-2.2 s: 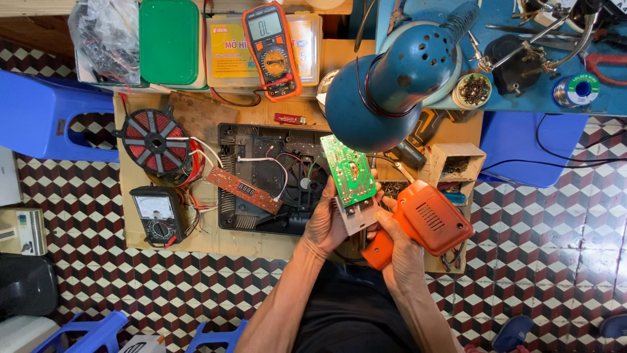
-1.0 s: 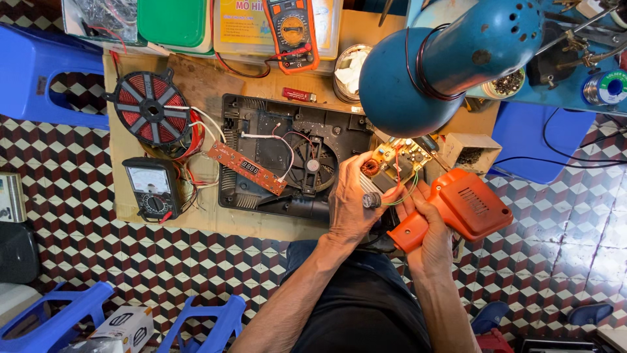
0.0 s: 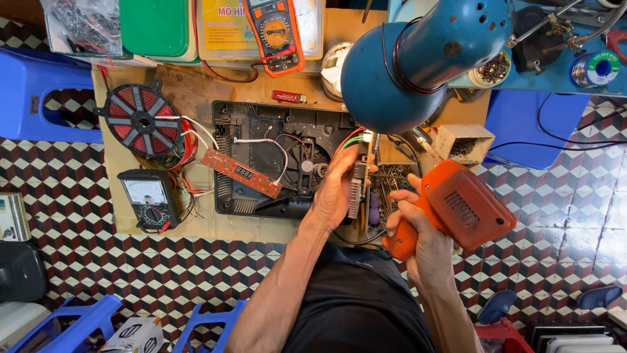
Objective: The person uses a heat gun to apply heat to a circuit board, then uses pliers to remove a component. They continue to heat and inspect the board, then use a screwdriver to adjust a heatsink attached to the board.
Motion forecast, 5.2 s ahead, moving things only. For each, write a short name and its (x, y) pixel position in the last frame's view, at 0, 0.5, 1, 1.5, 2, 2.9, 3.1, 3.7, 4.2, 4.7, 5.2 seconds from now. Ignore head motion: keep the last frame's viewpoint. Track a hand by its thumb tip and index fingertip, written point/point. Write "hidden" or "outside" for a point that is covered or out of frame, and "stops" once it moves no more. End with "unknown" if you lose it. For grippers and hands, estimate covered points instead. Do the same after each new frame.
green circuit board with heatsink: (361, 173) (353, 162) (351, 157) (352, 159) (350, 158) (326, 161) (315, 161) (326, 169) (325, 171) (334, 172) (334, 172)
orange soldering gun: (460, 207) (437, 219) (431, 213) (430, 212) (430, 213) (474, 246) (501, 230) (503, 180) (510, 183) stops
left hand: (350, 149)/(365, 149) (341, 148)/(371, 150) (342, 149)/(367, 144) (342, 149)/(368, 145) (341, 150)/(367, 147) (320, 154)/(345, 147) (303, 155)/(328, 146) (304, 161)/(336, 148) (298, 165)/(335, 149) (307, 165)/(345, 151) (308, 166)/(346, 153)
right hand: (407, 204)/(412, 178) (395, 220)/(406, 198) (391, 221)/(402, 196) (388, 218)/(398, 195) (387, 220)/(400, 198) (430, 238)/(436, 227) (462, 222)/(470, 215) (470, 179)/(469, 182) (475, 181)/(474, 184) stops

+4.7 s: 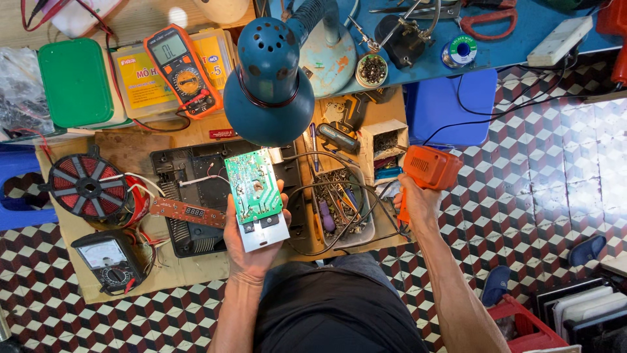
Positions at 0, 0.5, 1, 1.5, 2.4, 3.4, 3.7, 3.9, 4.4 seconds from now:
green circuit board with heatsink: (257, 197) (257, 196) (261, 195) (254, 199) (267, 182) (275, 182) (278, 182) (275, 184) (271, 190)
orange soldering gun: (430, 170) (429, 169) (427, 167) (433, 166) (351, 215) (352, 210) (354, 210) (353, 210) (347, 219)
left hand: (228, 196)/(263, 175) (229, 197)/(265, 177) (233, 194)/(268, 177) (234, 200)/(259, 182) (245, 183)/(275, 172) (257, 186)/(285, 173) (262, 188)/(286, 175) (259, 187)/(282, 175) (255, 188)/(277, 178)
right hand: (401, 175)/(405, 176) (400, 175)/(404, 175) (400, 176)/(405, 176) (404, 175)/(411, 172) (313, 232)/(313, 218) (320, 228)/(320, 220) (322, 229)/(323, 215) (323, 230)/(323, 220) (319, 237)/(322, 222)

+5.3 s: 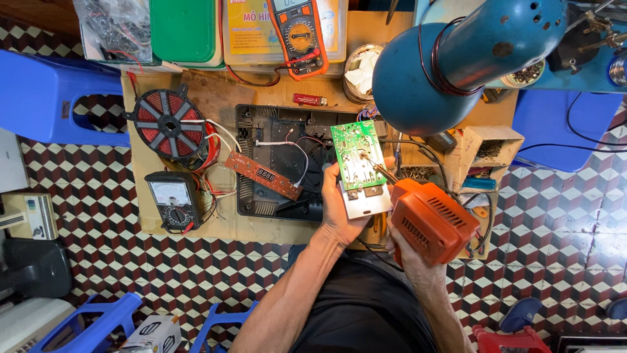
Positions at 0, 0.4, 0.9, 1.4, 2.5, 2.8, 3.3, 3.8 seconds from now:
green circuit board with heatsink: (361, 168) (362, 166) (363, 167) (363, 167) (372, 167) (375, 167) (357, 170) (376, 179)
orange soldering gun: (432, 221) (434, 222) (436, 222) (437, 222) (455, 214) (458, 216) (474, 232) (433, 207)
left hand: (340, 161)/(376, 150) (341, 160)/(377, 148) (341, 160)/(378, 149) (340, 158)/(380, 152) (354, 164)/(384, 161) (364, 168)/(379, 154) (358, 171)/(364, 164) (384, 186)/(362, 164)
right hand: (395, 225)/(404, 209) (395, 227)/(416, 203) (411, 228)/(425, 203) (396, 228)/(422, 201) (414, 220)/(410, 210) (418, 221)/(411, 210) (463, 245)/(501, 241) (434, 227)/(463, 213)

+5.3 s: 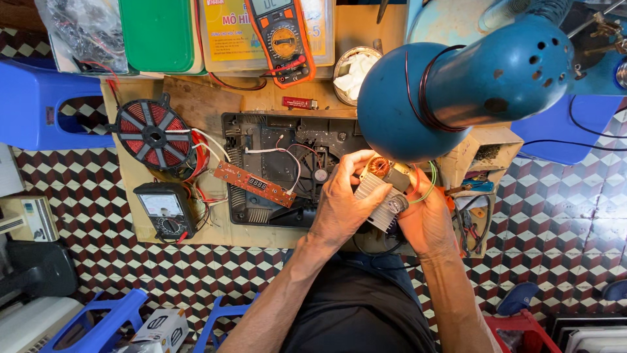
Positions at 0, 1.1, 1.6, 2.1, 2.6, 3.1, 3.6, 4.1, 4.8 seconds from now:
green circuit board with heatsink: (388, 186) (384, 189) (383, 190) (381, 189) (385, 192) (385, 193) (390, 197) stops
left hand: (389, 187)/(371, 153) (383, 182)/(369, 149) (382, 185)/(372, 152) (380, 179)/(372, 157) (378, 181)/(378, 158) (377, 183)/(376, 157) (382, 185)/(375, 160) (381, 183)/(374, 165) (385, 184)/(380, 161)
right hand: (417, 176)/(399, 155) (417, 171)/(398, 156) (415, 175)/(401, 155) (404, 181)/(398, 161) (406, 189)/(398, 182) (407, 192)/(399, 181) (416, 184)/(405, 165) (408, 180)/(400, 164) (411, 182)/(403, 159)

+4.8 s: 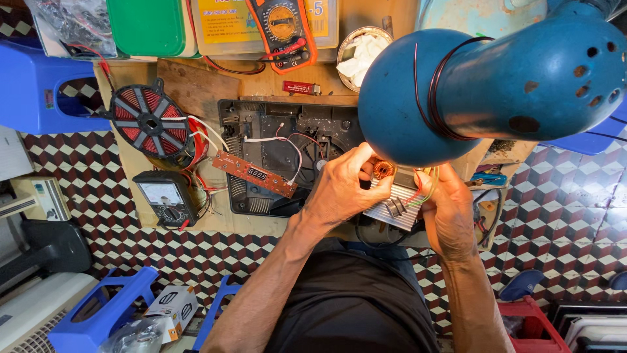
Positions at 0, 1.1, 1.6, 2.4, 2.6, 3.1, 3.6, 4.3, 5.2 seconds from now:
green circuit board with heatsink: (400, 193) (398, 193) (363, 171) (345, 162) (349, 164) (361, 166) (357, 165) (361, 190) (360, 186)
left hand: (392, 178)/(388, 153) (388, 177)/(386, 154) (335, 159)/(370, 146) (320, 149)/(359, 141) (322, 153)/(365, 149) (288, 161)/(297, 151) (339, 173)/(359, 162) (355, 170)/(382, 169) (351, 169)/(390, 160)
right hand: (421, 176)/(414, 150) (419, 170)/(410, 155) (362, 199)/(380, 164) (399, 216)/(390, 202) (372, 202)/(357, 191) (380, 207)/(366, 188) (375, 208)/(361, 191) (400, 225)/(379, 206) (398, 226)/(395, 198)

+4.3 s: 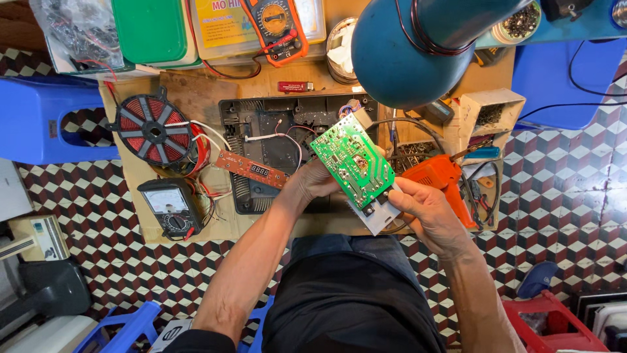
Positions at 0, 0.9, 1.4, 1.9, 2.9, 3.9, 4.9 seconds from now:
green circuit board with heatsink: (357, 171) (355, 166) (358, 163) (361, 161) (362, 168) (370, 150) (337, 156)
orange soldering gun: (438, 177) (438, 177) (438, 177) (438, 177) (438, 169) (534, 212) (547, 147)
left hand: (349, 153)/(374, 153) (346, 150)/(379, 144) (353, 148)/(384, 138) (354, 146)/(383, 137) (358, 159)/(381, 143) (362, 143)/(374, 141) (343, 147)/(351, 144)
right hand: (396, 193)/(375, 183) (393, 192)/(388, 172) (396, 187)/(393, 167) (396, 186)/(391, 166) (447, 190)/(471, 167) (475, 205)/(482, 190) (503, 145)/(503, 152)

